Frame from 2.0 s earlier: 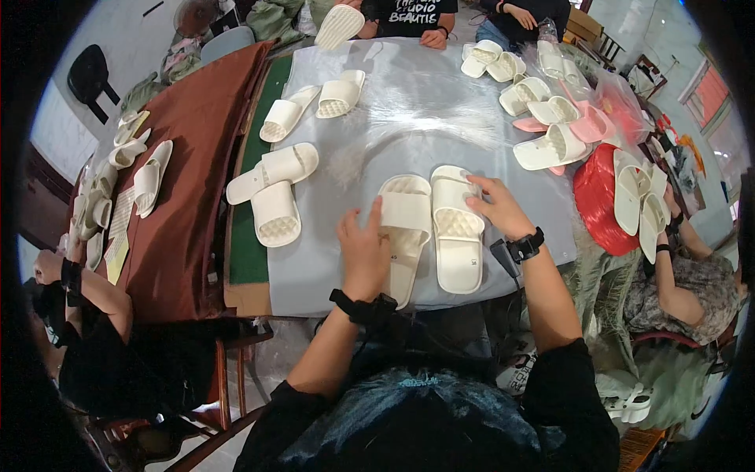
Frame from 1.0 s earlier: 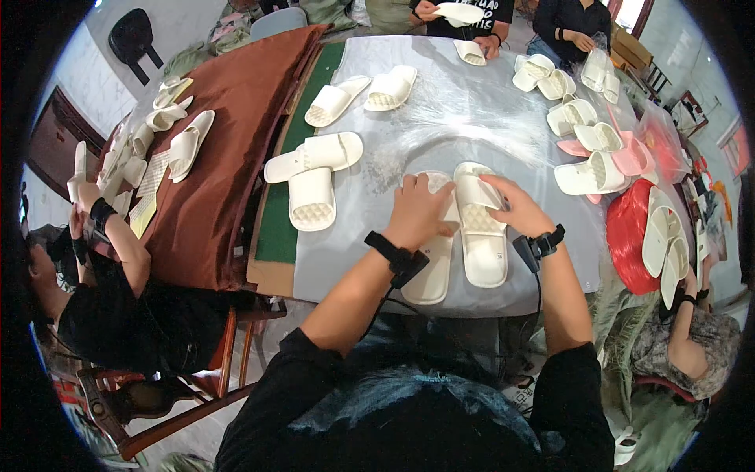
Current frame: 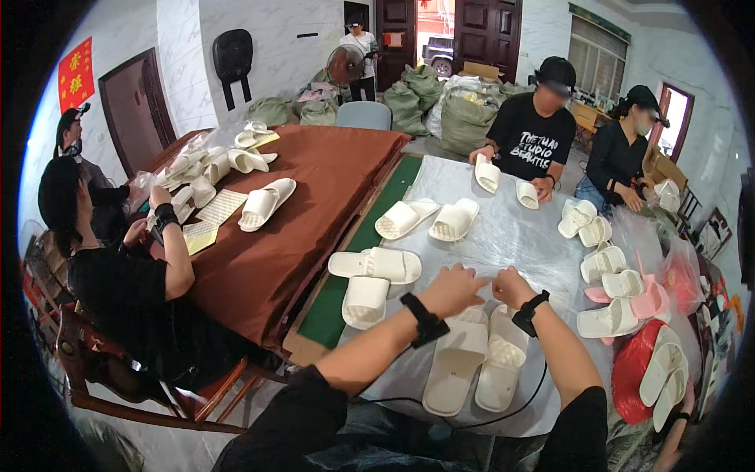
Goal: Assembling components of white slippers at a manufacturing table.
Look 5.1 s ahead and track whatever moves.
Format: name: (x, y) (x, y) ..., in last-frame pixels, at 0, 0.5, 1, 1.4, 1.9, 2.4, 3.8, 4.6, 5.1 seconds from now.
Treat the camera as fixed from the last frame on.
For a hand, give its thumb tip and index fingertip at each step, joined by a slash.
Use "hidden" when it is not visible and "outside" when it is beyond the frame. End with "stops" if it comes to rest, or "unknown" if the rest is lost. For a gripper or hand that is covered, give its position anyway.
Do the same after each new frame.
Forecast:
thin clear plastic tie: hidden hidden (498, 262) (556, 248) (683, 233) (542, 334) (462, 329) (477, 333) (517, 333)
left hand: (478, 304)/(485, 284) (486, 285)/(487, 282) (485, 282)/(492, 280) (480, 270)/(490, 270) (475, 266)/(481, 263) (475, 290)/(483, 284) (452, 291)/(444, 288) (463, 295)/(456, 296) (505, 292)/(500, 297)
right hand: (496, 293)/(498, 291) (498, 294)/(496, 284) (502, 265)/(503, 265) (564, 247)/(568, 247) (694, 225)/(689, 230) (595, 377)/(597, 379) (470, 367)/(479, 372) (485, 385)/(488, 382) (526, 379)/(528, 379)

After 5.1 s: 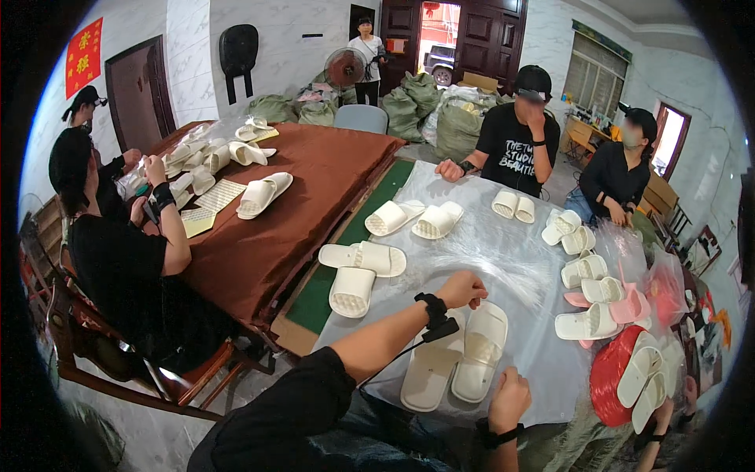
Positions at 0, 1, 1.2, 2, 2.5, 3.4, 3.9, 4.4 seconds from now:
white slide slipper: (480, 350) (480, 350) (480, 350) (482, 342) (487, 346) (486, 341) (482, 350) (471, 363)
thin clear plastic tie: (495, 333) (486, 349) (483, 354) (477, 331) hidden hidden (490, 323) (464, 293)
left hand: (485, 293)/(481, 299) (484, 316)/(483, 313) (484, 315)/(482, 312) (485, 313)/(483, 311) (494, 317)/(487, 310) (498, 322)/(493, 311) (496, 298)/(491, 299) (470, 286)/(470, 292)
right hand: (503, 377)/(505, 378) (488, 380)/(483, 384) (482, 389)/(476, 394) (483, 339)/(479, 339) (484, 343)/(480, 344) (484, 341)/(480, 345) (490, 349)/(485, 351) (472, 297)/(469, 293)

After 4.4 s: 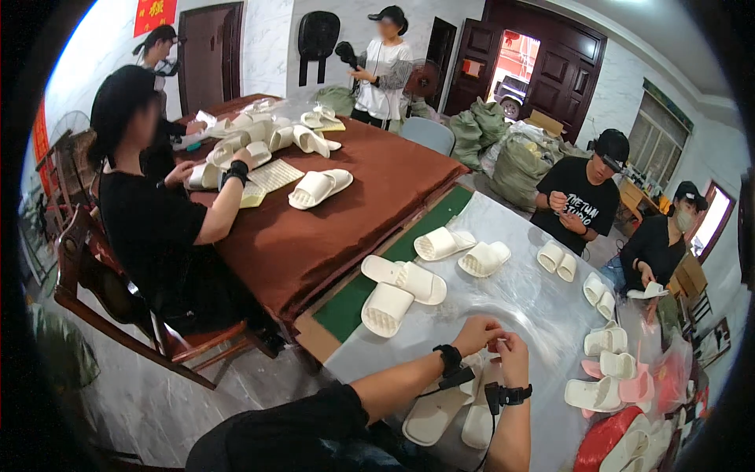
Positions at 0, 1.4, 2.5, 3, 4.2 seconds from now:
thin clear plastic tie: (495, 336) (490, 347) (495, 351) (495, 351) (488, 346)
left hand: (504, 331)/(501, 337) (486, 339)/(487, 340) (494, 343)/(496, 349) (495, 345)/(496, 349) (486, 343)/(486, 343)
right hand: (502, 342)/(501, 338) (496, 350)/(496, 352) (497, 353)/(497, 356) (499, 352)/(499, 354) (491, 349)/(493, 350)

